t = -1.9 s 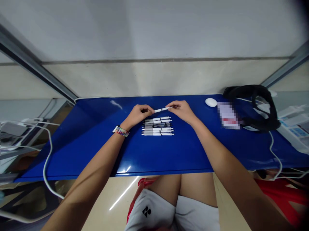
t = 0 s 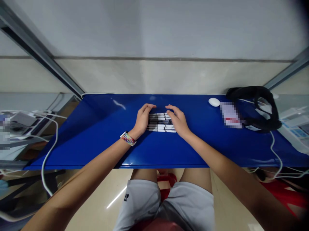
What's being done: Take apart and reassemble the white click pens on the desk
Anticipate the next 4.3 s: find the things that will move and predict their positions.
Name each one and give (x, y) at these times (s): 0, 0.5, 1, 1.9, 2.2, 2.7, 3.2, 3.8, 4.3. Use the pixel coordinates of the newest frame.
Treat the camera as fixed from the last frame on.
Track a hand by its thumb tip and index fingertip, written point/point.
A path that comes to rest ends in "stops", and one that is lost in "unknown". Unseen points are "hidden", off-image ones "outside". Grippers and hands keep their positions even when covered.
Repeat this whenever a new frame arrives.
white click pen with gray grip: (162, 131) (162, 131) (162, 131) (162, 131) (161, 130) (161, 121) (166, 110) (163, 106) (164, 106)
left hand: (151, 105)/(155, 108) (150, 105)/(153, 109) (150, 105)/(154, 110) (147, 104)/(151, 108) (147, 104)/(151, 107) (153, 103)/(155, 109) (162, 108)/(162, 109) (158, 107)/(159, 107) (153, 100)/(154, 114)
right hand: (167, 111)/(165, 108) (167, 110)/(164, 111) (165, 109)/(163, 111) (158, 129)/(157, 130) (159, 132)/(158, 131) (161, 121)/(162, 121) (165, 110)/(168, 110) (174, 102)/(175, 104) (172, 104)/(173, 103)

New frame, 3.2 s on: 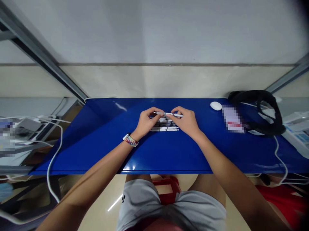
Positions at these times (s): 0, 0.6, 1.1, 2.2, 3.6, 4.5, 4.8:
white click pen with gray grip: (168, 114) (166, 110) (166, 111) (166, 109) (175, 107) (174, 107) (168, 111)
left hand: (164, 114)/(164, 114) (160, 112)/(161, 112) (155, 105)/(156, 119) (155, 106)/(157, 117) (152, 104)/(151, 115) (152, 104)/(151, 115) (157, 107)/(156, 117)
right hand: (167, 115)/(171, 115) (177, 108)/(177, 109) (175, 109)/(175, 108) (177, 107)/(177, 106) (186, 100)/(186, 106) (186, 100)/(186, 106) (180, 103)/(180, 108)

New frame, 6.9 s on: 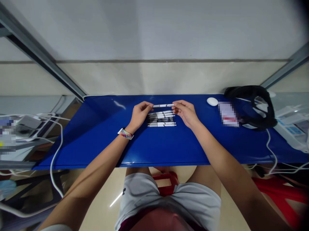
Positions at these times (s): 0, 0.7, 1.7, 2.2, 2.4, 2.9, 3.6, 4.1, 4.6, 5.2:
right hand: (173, 103)/(174, 104) (177, 100)/(176, 101) (180, 98)/(174, 98) (178, 98)/(176, 100) (180, 96)/(176, 99) (180, 98)/(176, 99) (180, 101)/(179, 99) stops

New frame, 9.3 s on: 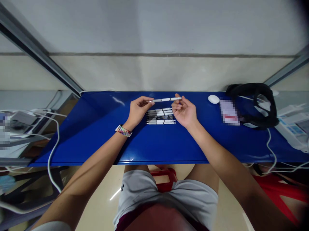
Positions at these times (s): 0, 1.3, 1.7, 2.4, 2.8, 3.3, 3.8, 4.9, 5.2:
white click pen with gray grip: (166, 99) (164, 100) (166, 99) (164, 100) (164, 100) (164, 100) (162, 102) (159, 108) (157, 109)
left hand: (155, 103)/(153, 101) (154, 102)/(152, 100) (154, 103)/(153, 100) (153, 102)/(152, 100) (153, 102)/(152, 99) (153, 103)/(152, 100) (151, 103)/(151, 102) (150, 107)/(152, 108) (152, 103)/(155, 103)
right hand: (181, 95)/(179, 95) (179, 97)/(178, 95) (181, 95)/(178, 93) (179, 97)/(176, 96) (179, 96)/(176, 95) (179, 97)/(177, 96) (170, 103)/(169, 101) (168, 108)/(163, 106) (169, 108)/(164, 106)

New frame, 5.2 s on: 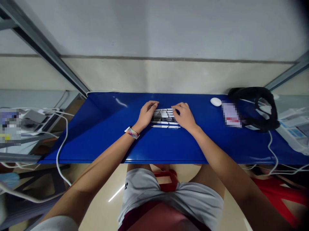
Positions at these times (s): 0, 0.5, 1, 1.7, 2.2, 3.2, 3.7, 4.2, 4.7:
white click pen with gray grip: (166, 126) (166, 126) (166, 126) (166, 126) (164, 126) (166, 121) (170, 111) (168, 110) (167, 105)
left hand: (157, 104)/(160, 104) (157, 106)/(162, 106) (155, 106)/(159, 108) (149, 103)/(153, 104) (150, 103)/(153, 104) (152, 103)/(154, 105) (158, 102)/(162, 107) (164, 109)/(163, 109) (160, 105)/(159, 105)
right hand: (173, 109)/(169, 107) (168, 112)/(165, 107) (169, 112)/(165, 109) (163, 128)/(162, 130) (164, 129)/(164, 129) (165, 123)/(167, 124) (170, 113)/(172, 113) (169, 111)/(170, 111) (179, 102)/(177, 104)

